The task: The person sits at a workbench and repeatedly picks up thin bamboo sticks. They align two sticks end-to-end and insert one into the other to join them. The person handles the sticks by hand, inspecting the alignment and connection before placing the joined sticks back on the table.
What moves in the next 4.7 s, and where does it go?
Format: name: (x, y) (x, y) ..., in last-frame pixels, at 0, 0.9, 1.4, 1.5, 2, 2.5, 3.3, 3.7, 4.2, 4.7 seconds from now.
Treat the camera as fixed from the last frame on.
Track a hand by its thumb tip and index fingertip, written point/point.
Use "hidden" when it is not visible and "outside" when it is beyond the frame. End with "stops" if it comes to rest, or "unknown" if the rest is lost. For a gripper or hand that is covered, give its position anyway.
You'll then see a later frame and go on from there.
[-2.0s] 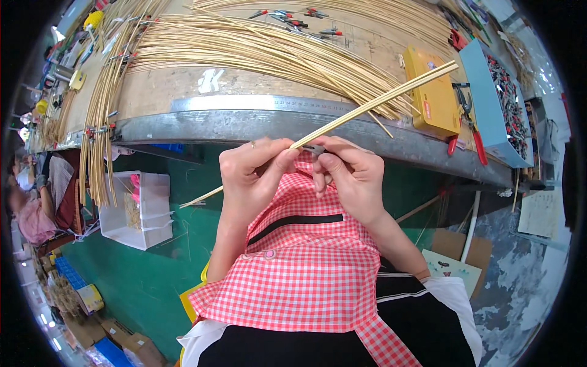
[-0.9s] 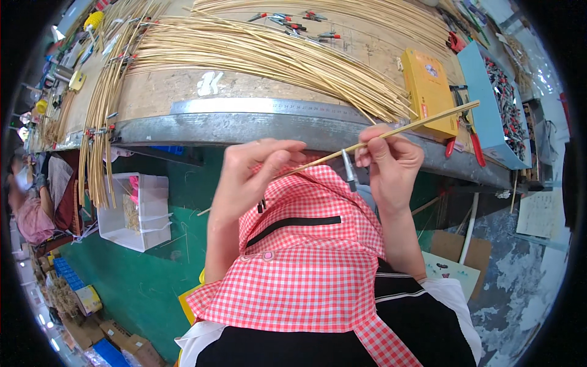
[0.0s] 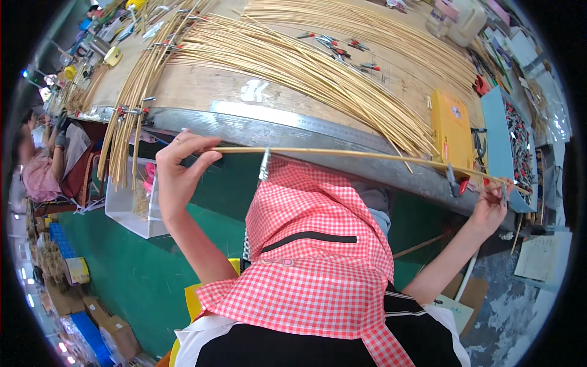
bundle of thin bamboo sticks: (367, 155) (144, 69) (141, 77) (141, 77) hidden hidden hidden hidden hidden hidden
bundle of thin bamboo sticks: hidden hidden hidden (356, 29) (358, 18) (278, 139) stops
left hand: (215, 151)/(214, 139) (112, 143)/(105, 133) (150, 138)/(149, 124) (163, 130)/(164, 116) (213, 125)/(218, 110) (250, 125)/(260, 115) (265, 132)/(274, 124) stops
right hand: (511, 191)/(509, 180) (461, 114)/(455, 111) (420, 63)/(419, 60) (409, 66)/(409, 65) (439, 43)/(439, 37) (366, 189)/(362, 177) (365, 197)/(359, 179) (361, 200)/(356, 184) (387, 136)/(387, 133) (403, 152)/(403, 143)

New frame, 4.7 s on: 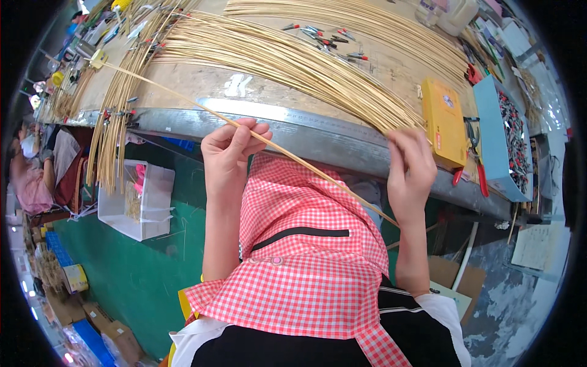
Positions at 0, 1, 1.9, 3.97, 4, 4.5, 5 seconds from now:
bundle of thin bamboo sticks: (261, 139) (249, 130) (392, 58) (293, 98) (296, 100) (355, 124) (363, 136)
red-tipped metal spring clip: hidden hidden hidden (364, 56) (366, 56) (353, 148) (358, 152)
left hand: (243, 127)/(253, 121) (256, 130)/(264, 126) (386, 66)/(390, 44) (277, 130)/(287, 129) (279, 131)/(289, 130) (317, 158)/(324, 154) (322, 163)/(329, 160)
right hand: (394, 143)/(394, 134) (325, 181)/(327, 171) (427, 10)/outside (370, 55)/(367, 48) (372, 54)/(371, 48) (357, 155)/(348, 143) (359, 157)/(353, 145)

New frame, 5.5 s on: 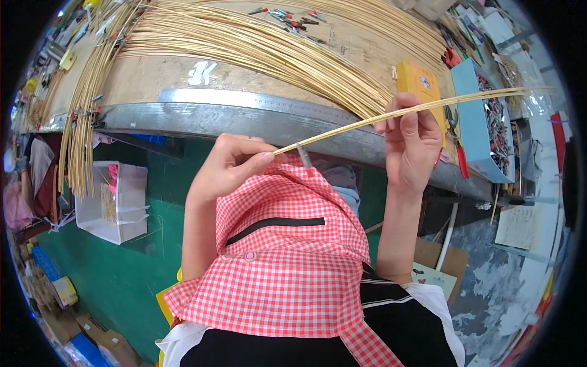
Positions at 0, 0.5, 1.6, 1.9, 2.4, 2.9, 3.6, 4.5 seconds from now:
bundle of thin bamboo sticks: (335, 132) (324, 151) (294, 133) (272, 93) (281, 102) (305, 122) (314, 146) (312, 155)
small metal spring clip: hidden hidden hidden (320, 37) (314, 97) (298, 144) (303, 166) hidden
left hand: (270, 158)/(277, 158) (291, 174)/(293, 145) (269, 150)/(274, 153) (240, 129)/(248, 137) (255, 130)/(260, 133) (279, 143)/(281, 140) (282, 155)/(287, 152) (288, 166)/(288, 157)
right hand: (405, 116)/(398, 99) (270, 170)/(266, 164) (306, 134)/(297, 124) (324, 31)/(324, 28) (323, 105)/(310, 94) (310, 149)/(300, 138) (341, 138)/(334, 129) (353, 142)/(351, 130)

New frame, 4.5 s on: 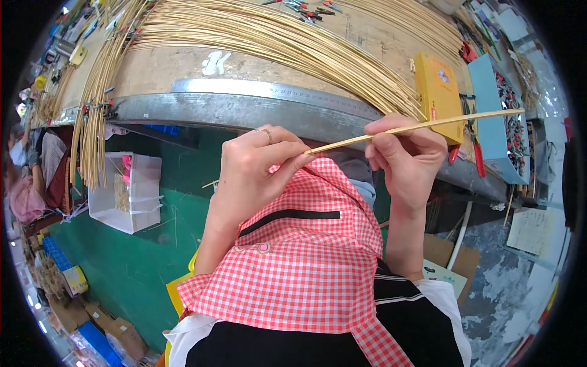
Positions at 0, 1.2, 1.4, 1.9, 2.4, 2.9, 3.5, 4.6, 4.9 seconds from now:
bundle of thin bamboo sticks: (330, 147) (275, 83) (280, 96) (300, 115) (308, 124) (342, 140) (345, 114) (97, 70) (94, 70)
red-tipped metal spring clip: hidden hidden hidden hidden hidden hidden (236, 133) (93, 103) (89, 104)
small metal spring clip: hidden (330, 10) (349, 23) (322, 128) (316, 132) (287, 171) (501, 161) hidden hidden
left hand: (304, 158)/(305, 148) (247, 115)/(255, 123) (258, 119)/(264, 122) (284, 127)/(288, 126) (295, 134)/(297, 130) (248, 117)/(260, 105) (194, 127)/(191, 115) (71, 147)/(69, 138) (92, 138)/(90, 128)
right hand: (372, 134)/(370, 121) (340, 12)/(335, 7) (359, 28)/(344, 18) (329, 137)/(321, 123) (322, 143)/(317, 123) (440, 121)/(428, 116) (514, 158)/(509, 148) (395, 26)/(395, 23) (393, 24)/(396, 22)

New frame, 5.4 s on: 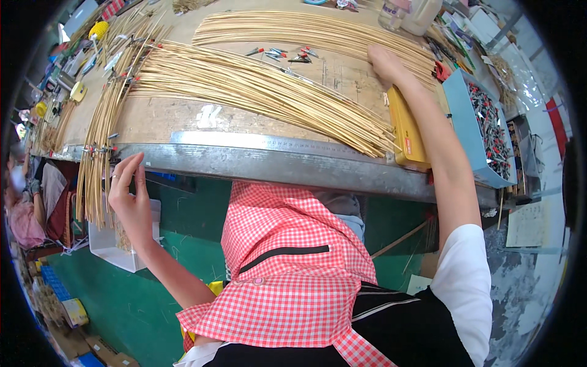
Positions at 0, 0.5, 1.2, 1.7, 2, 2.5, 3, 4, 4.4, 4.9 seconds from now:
bundle of thin bamboo sticks: hidden hidden hidden hidden (300, 28) (232, 168) stops
left hand: (139, 167)/(139, 154) (161, 162)/(163, 150) (186, 161)/(189, 148) (204, 161)/(208, 147) (209, 160)/(212, 146) (216, 158)/(223, 151) (232, 163)/(240, 154) (218, 163)/(225, 153) (226, 161)/(233, 155) (223, 157)/(231, 150)
right hand: (375, 57)/(372, 56) (381, 55)/(380, 53) (384, 46)/(385, 41) (366, 54)/(368, 52) (376, 34)/(376, 32) (315, 194)/(314, 188) (334, 202)/(322, 183) (330, 195)/(318, 174) (335, 129)/(332, 126) (360, 158)/(359, 153)

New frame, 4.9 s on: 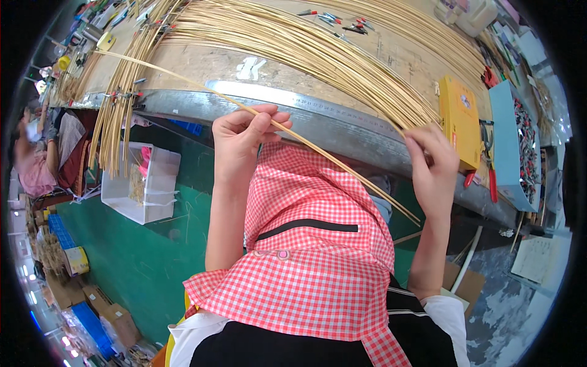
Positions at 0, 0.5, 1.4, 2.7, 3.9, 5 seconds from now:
bundle of thin bamboo sticks: (275, 124) (272, 127) (269, 127) (334, 78) (312, 107) (373, 138)
red-tipped metal spring clip: hidden hidden hidden hidden (367, 72) (370, 156)
left hand: (264, 112)/(273, 107) (255, 113)/(265, 103) (259, 116)/(269, 111) (322, 100)/(324, 93) (299, 124)/(309, 126) (327, 156)/(333, 162)
right hand: (410, 141)/(410, 136) (394, 187)/(391, 180) (346, 180)/(349, 172) (341, 77)/(339, 67) (376, 74)/(366, 65) (451, 116)/(439, 98)

